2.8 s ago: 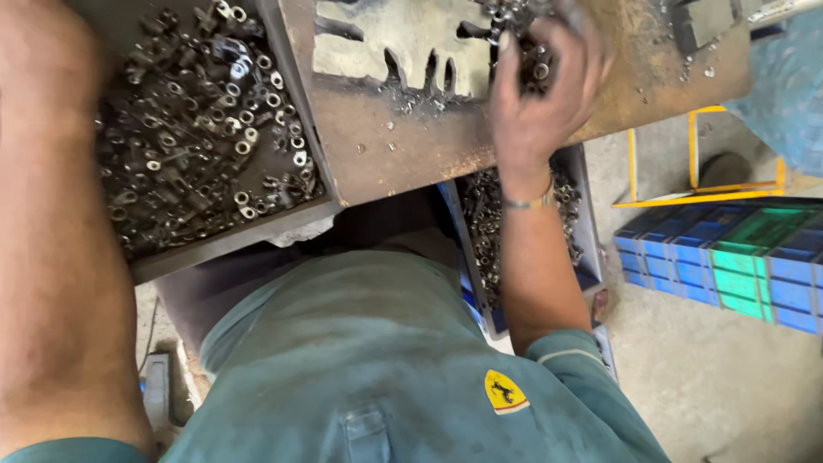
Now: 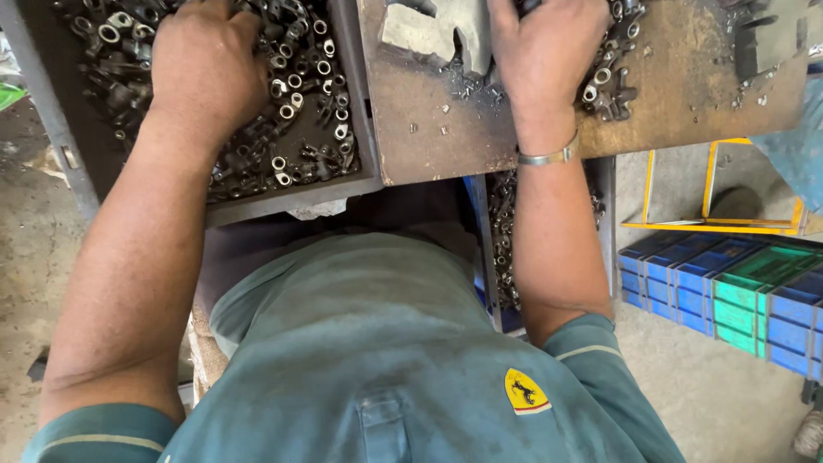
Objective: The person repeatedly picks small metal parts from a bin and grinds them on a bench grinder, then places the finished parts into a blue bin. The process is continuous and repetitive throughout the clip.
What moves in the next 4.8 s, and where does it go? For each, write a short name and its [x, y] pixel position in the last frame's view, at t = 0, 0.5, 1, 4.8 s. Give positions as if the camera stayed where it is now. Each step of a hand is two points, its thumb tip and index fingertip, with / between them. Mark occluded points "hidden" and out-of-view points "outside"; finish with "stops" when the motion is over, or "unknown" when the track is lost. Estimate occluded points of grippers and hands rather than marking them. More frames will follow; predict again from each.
handful of small metal parts: [530, 6] [566, 29] [613, 58] [615, 75]
handful of small metal parts: hidden hidden [261, 19] [364, 108]
left hand: [248, 58]/[241, 49] [234, 52]/[233, 51] [290, 13]/[285, 15] [385, 104]/[384, 78]

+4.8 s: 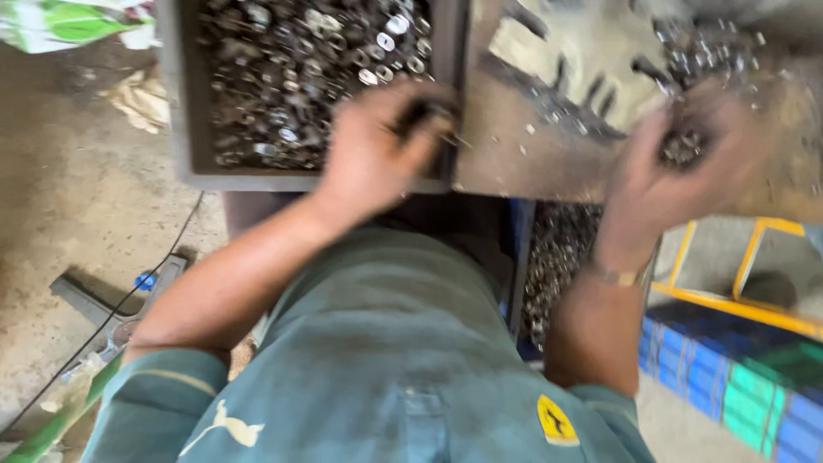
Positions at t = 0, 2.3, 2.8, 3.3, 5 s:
handful of small metal parts: [422, 118] [650, 64] hidden hidden [634, 55]
left hand: [443, 119]/[449, 94] [410, 50]/[397, 29] [386, 81]/[381, 53] [398, 80]/[398, 49] [399, 141]/[394, 125]
right hand: [633, 102]/[683, 88] [608, 50]/[655, 48] [624, 20]/[661, 36] unknown

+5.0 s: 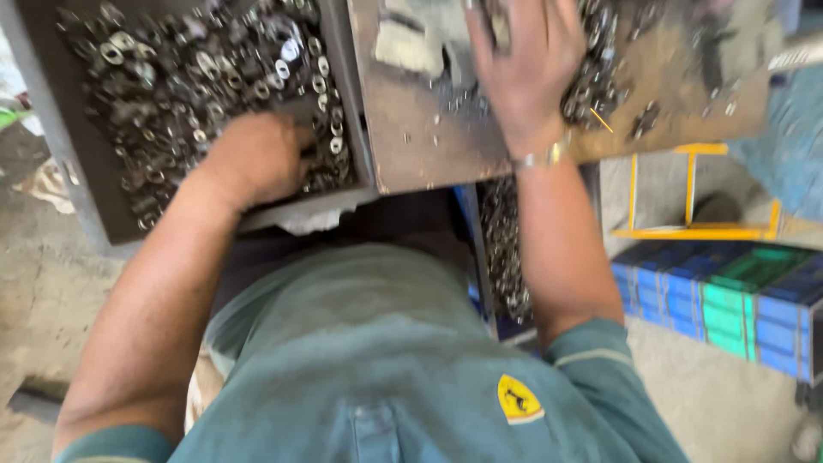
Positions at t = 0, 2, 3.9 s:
left hand: [314, 162]/[305, 148] [312, 130]/[299, 126] [279, 81]/[259, 56]

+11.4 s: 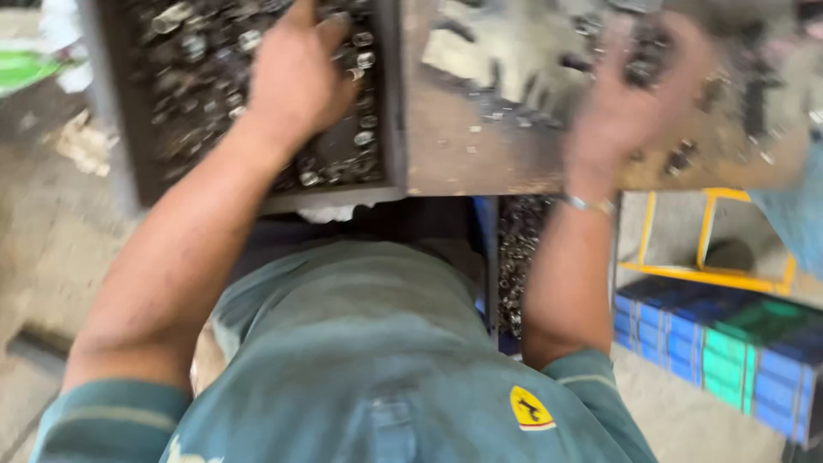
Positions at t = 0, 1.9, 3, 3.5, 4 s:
handful of small metal parts: [646, 57] [594, 114] hidden hidden hidden
handful of small metal parts: hidden [276, 8] [553, 69] [572, 33] hidden
left hand: [342, 66]/[351, 33] [320, 22]/[319, 13] [413, 91]/[401, 54] [186, 28]/[181, 18] [203, 42]/[211, 4]
right hand: [613, 26]/[654, 19] [561, 82]/[596, 72] [515, 65]/[553, 40] [549, 17]/[589, 27] unknown

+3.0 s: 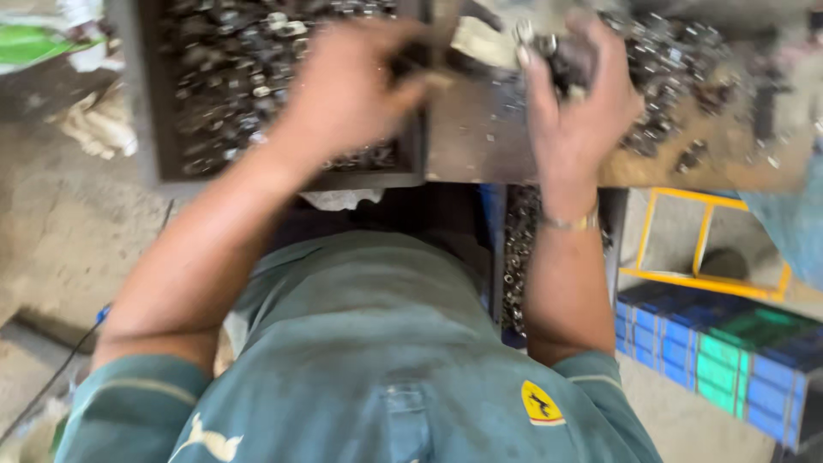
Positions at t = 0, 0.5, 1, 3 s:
handful of small metal parts: [567, 62] [584, 30] hidden [605, 121]
left hand: [424, 79]/[413, 40] [194, 11]/[189, 0] [211, 23]/outside unknown
right hand: [529, 57]/[569, 32] [562, 14]/[601, 25] unknown

